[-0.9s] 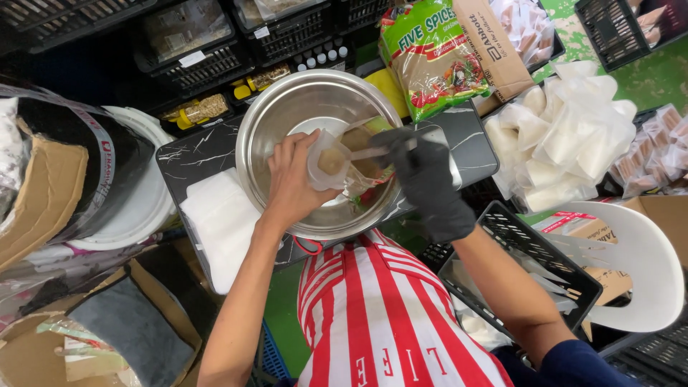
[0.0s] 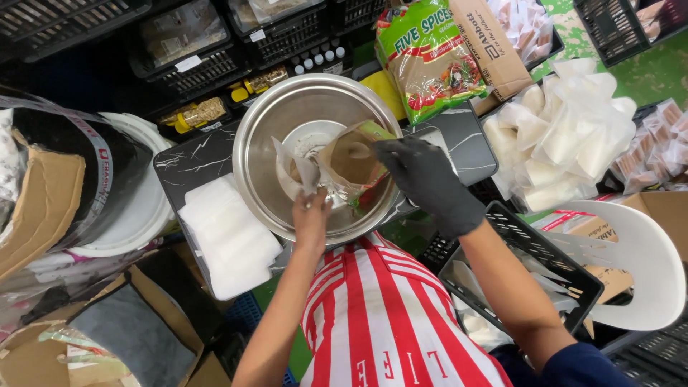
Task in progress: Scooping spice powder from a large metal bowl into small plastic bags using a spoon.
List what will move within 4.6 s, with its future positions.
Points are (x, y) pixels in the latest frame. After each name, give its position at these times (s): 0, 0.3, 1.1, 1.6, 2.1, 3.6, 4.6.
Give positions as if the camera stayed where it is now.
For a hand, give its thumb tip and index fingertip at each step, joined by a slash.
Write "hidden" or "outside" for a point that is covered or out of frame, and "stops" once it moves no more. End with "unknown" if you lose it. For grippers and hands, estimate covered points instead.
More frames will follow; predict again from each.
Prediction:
metal spoon: (368, 154) (356, 154) (387, 152) (394, 151) (398, 148) (326, 181) hidden
small clear plastic bag: (296, 172) (296, 172) (296, 172) (298, 172) (302, 167) (319, 170) (296, 173)
left hand: (327, 190)/(305, 185) (334, 185)/(332, 184) (341, 190)/(324, 191) (331, 199)/(262, 143) (329, 189)/(280, 135) (334, 196)/(302, 141) (334, 187)/(329, 192)
right hand: (382, 154)/(376, 151) (361, 156)/(363, 155) (426, 124)/(409, 132) (436, 127)/(420, 132) (447, 127)/(432, 130) (342, 189)/(345, 181) (369, 165)/(376, 162)

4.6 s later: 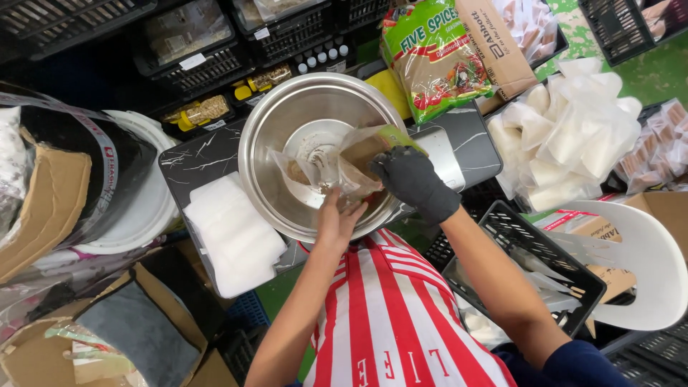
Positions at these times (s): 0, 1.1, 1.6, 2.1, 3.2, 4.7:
metal spoon: hidden (399, 150) (396, 147) (405, 147) (335, 188) (363, 197)
small clear plastic bag: (300, 172) (298, 173) (298, 170) (302, 177) (315, 170) (299, 178)
left hand: (338, 186)/(333, 190) (340, 190)/(266, 168) (328, 181)/(272, 142) (331, 186)/(282, 142) (339, 182)/(290, 138) (322, 175)/(268, 159)
right hand: (374, 164)/(380, 161) (440, 129)/(425, 138) (444, 126)/(430, 129) (466, 117)/(442, 130) (357, 209)/(354, 197) (391, 216)/(400, 218)

